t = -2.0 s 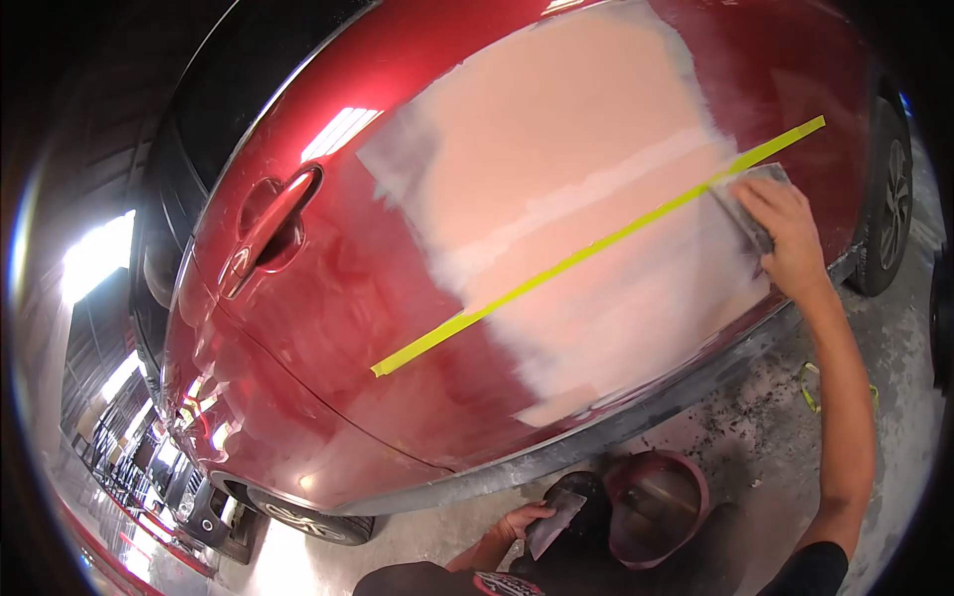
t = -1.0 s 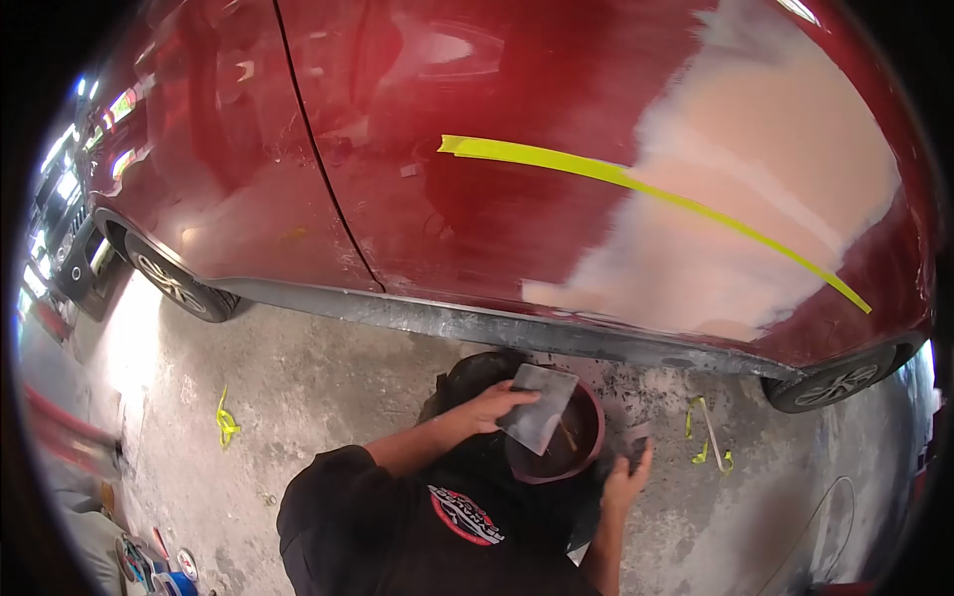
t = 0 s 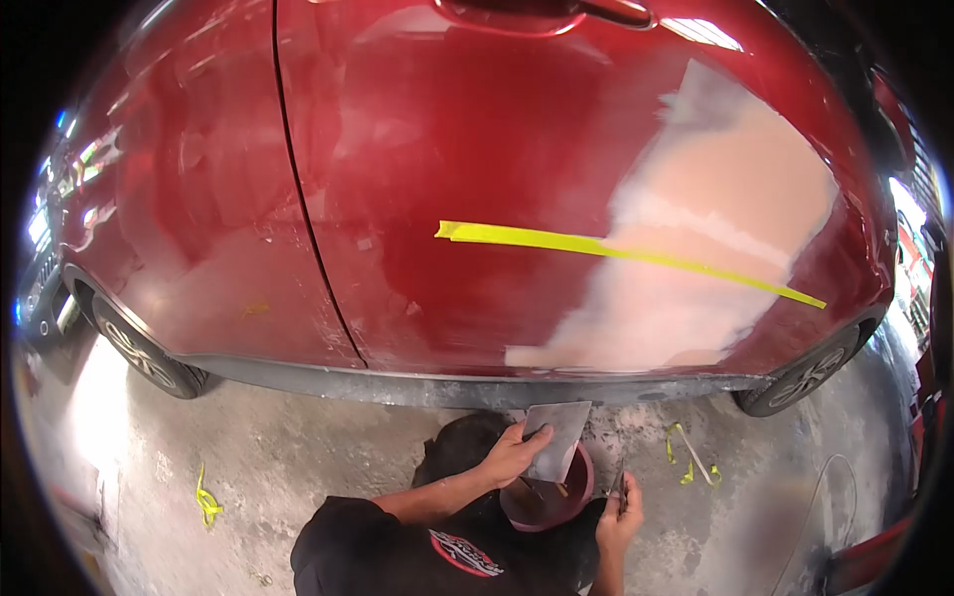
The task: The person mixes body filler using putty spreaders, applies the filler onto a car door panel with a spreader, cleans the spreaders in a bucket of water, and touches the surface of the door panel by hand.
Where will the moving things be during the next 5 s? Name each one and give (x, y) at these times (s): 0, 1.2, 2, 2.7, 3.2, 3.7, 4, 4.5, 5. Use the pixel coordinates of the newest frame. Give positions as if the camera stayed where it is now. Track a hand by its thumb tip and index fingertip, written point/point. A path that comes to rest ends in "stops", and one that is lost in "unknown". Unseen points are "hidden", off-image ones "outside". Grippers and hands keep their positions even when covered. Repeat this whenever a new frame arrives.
gray metal putty spreader: (619, 480) (630, 465) (664, 464) (646, 456) (636, 511) (662, 486) (644, 503) (624, 514) (642, 459)
gray metal putty spreader: (555, 440) (636, 381) (601, 408) (600, 488) (604, 442) (597, 461) (628, 457) (646, 407) (640, 418)
left hand: (550, 431)/(561, 423) (621, 386)/(638, 375) (587, 399)/(600, 415) (617, 463)/(608, 476) (610, 417)/(607, 416) (593, 443)/(599, 437) (625, 438)/(617, 400) (655, 419)/(661, 419) (629, 421)/(637, 420)
right hand: (616, 491)/(624, 476) (624, 491)/(639, 468) (642, 487)/(658, 468) (666, 446)/(664, 441) (648, 507)/(661, 492) (647, 499)/(656, 482) (627, 504)/(630, 491) (631, 519)/(640, 505) (623, 498)/(636, 470)

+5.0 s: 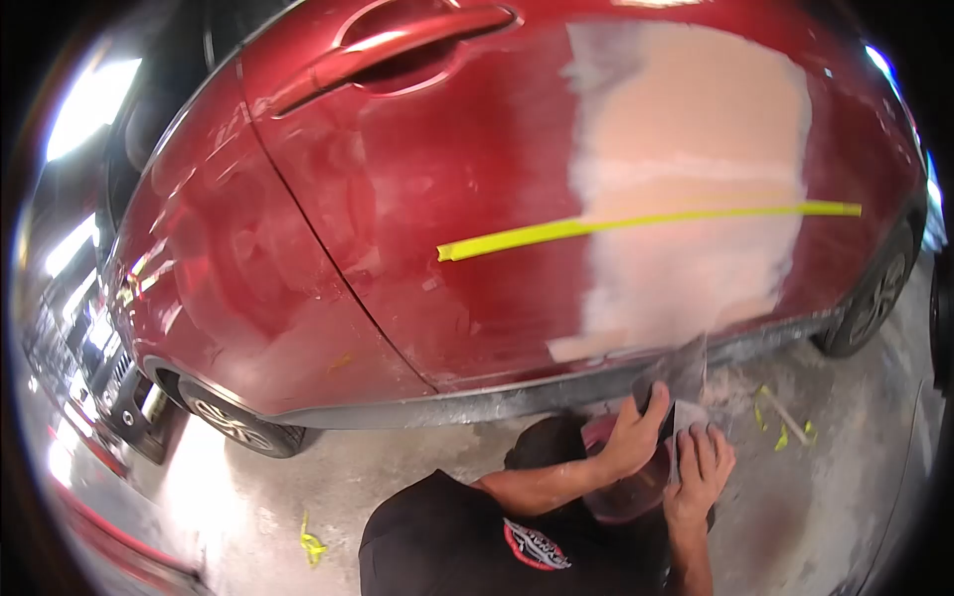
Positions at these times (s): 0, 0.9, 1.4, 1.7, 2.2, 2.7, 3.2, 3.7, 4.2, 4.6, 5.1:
gray metal putty spreader: (689, 423) (641, 461) (715, 443) (654, 453) (723, 437) (715, 452) (666, 513) (719, 484) (825, 539) (745, 509) (733, 478)
gray metal putty spreader: (674, 380) (672, 409) (666, 422) (679, 421) (692, 447) (673, 476) (694, 432) (714, 429) (638, 470) (637, 462) (651, 424)
left hand: (660, 385)/(674, 383) (649, 384)/(687, 410) (658, 405)/(669, 404) (661, 401)/(685, 419) (691, 452)/(710, 434) (680, 454)/(682, 445) (697, 415)/(699, 398) (709, 434)/(725, 397) (642, 463)/(644, 427) (642, 451)/(646, 445) (649, 435)/(653, 410)
right hand: (675, 467)/(686, 436) (628, 486)/(642, 452) (713, 457)/(735, 432) (641, 478)/(662, 445) (714, 443)/(738, 419) (752, 423)/(732, 428) (705, 476)/(702, 474) (730, 475)/(747, 467) (814, 541)/(829, 525) (730, 528)/(745, 510) (724, 499)/(739, 456)

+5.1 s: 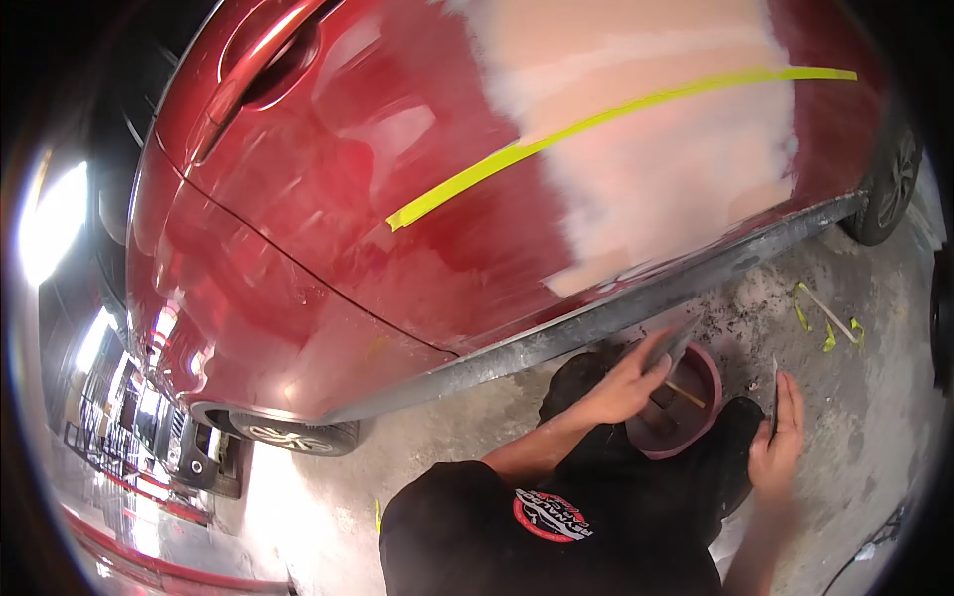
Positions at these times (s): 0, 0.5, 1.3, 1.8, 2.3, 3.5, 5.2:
gray metal putty spreader: (775, 402) (716, 365) (710, 444) (883, 295) (882, 331) hidden hidden
gray metal putty spreader: (671, 350) (699, 375) (719, 394) (884, 291) (883, 327) hidden hidden
left hand: (669, 364)/(672, 333) (700, 370)/(713, 335) (707, 373)/(697, 349) (601, 245)/(600, 176) (794, 172)/(818, 139) (596, 269)/(616, 217) (611, 261)/(634, 202)
right hand: (769, 427)/(779, 375) (702, 403)/(715, 358) (747, 406)/(735, 407) (908, 314)/(917, 302) (908, 364)/(910, 349) unknown

